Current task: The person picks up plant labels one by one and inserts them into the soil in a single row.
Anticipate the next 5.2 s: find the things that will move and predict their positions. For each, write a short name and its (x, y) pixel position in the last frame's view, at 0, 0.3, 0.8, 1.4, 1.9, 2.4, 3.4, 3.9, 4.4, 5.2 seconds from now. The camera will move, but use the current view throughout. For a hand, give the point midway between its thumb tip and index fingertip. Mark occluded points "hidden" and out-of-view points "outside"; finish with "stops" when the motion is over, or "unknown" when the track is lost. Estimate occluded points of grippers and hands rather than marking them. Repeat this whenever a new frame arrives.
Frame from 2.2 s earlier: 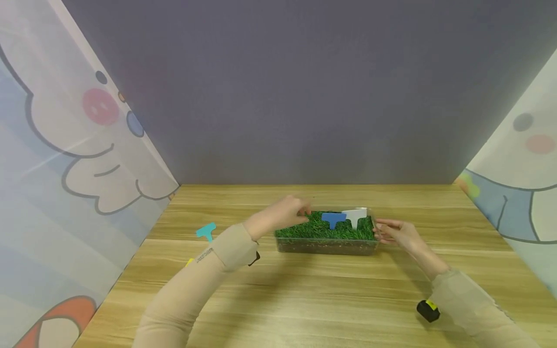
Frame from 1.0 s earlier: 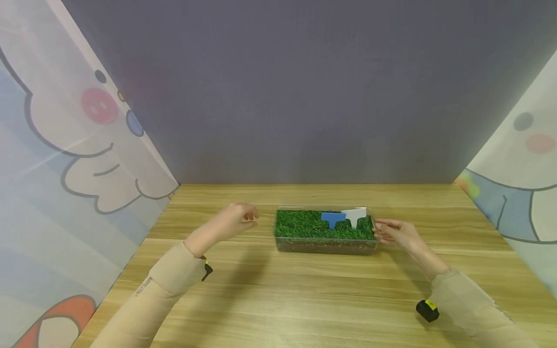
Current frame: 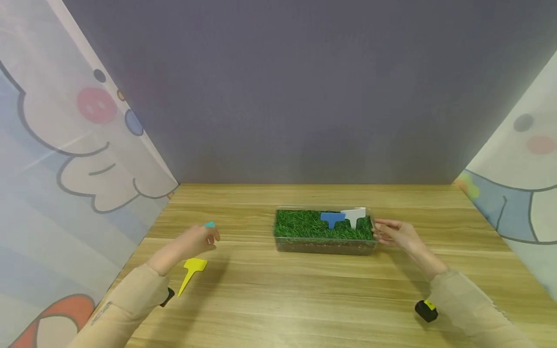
yellow T-shaped plant label: (193, 268) (193, 268) (193, 268) (193, 268) (196, 267) (197, 266) (195, 265) (192, 265) (195, 250) (211, 233)
left hand: (212, 249) (205, 260) (195, 269) (190, 272) (191, 274) (190, 274) (189, 272) (187, 272) (192, 255) (208, 237)

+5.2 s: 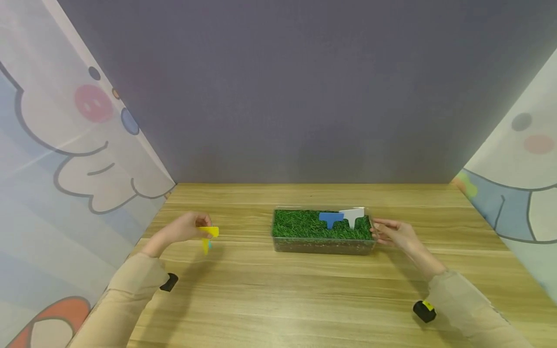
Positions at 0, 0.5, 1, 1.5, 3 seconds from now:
yellow T-shaped plant label: (207, 235) (223, 226) (241, 215) (256, 208) (298, 207)
left hand: (205, 238) (221, 229) (240, 218) (257, 211) (302, 209)

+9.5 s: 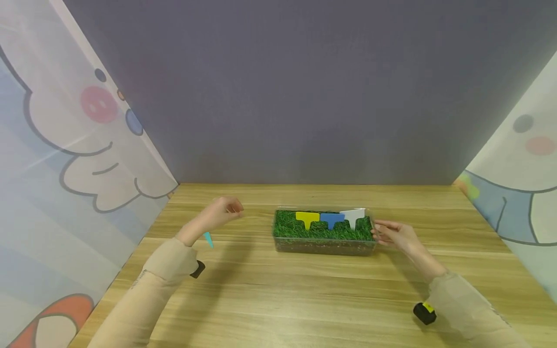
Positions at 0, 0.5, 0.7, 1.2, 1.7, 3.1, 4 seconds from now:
left hand: (239, 216) (218, 221) (211, 223) (204, 228) (202, 230) (201, 233) (195, 230)

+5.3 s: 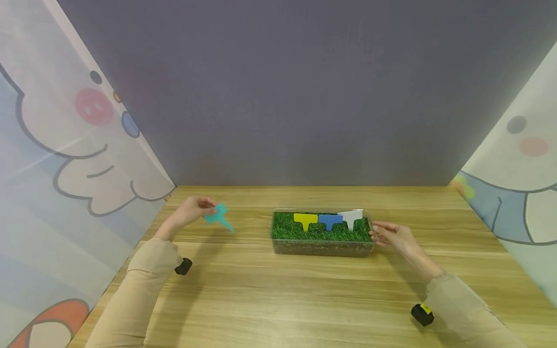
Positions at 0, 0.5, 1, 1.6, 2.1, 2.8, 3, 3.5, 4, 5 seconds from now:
turquoise T-shaped plant label: (218, 217) (232, 209) (245, 203) (260, 201) (272, 206) (280, 212) (280, 214) (282, 217) (282, 215) (283, 220)
left hand: (213, 211) (227, 203) (240, 197) (258, 196) (271, 201) (281, 208) (281, 210) (283, 213) (284, 211) (285, 217)

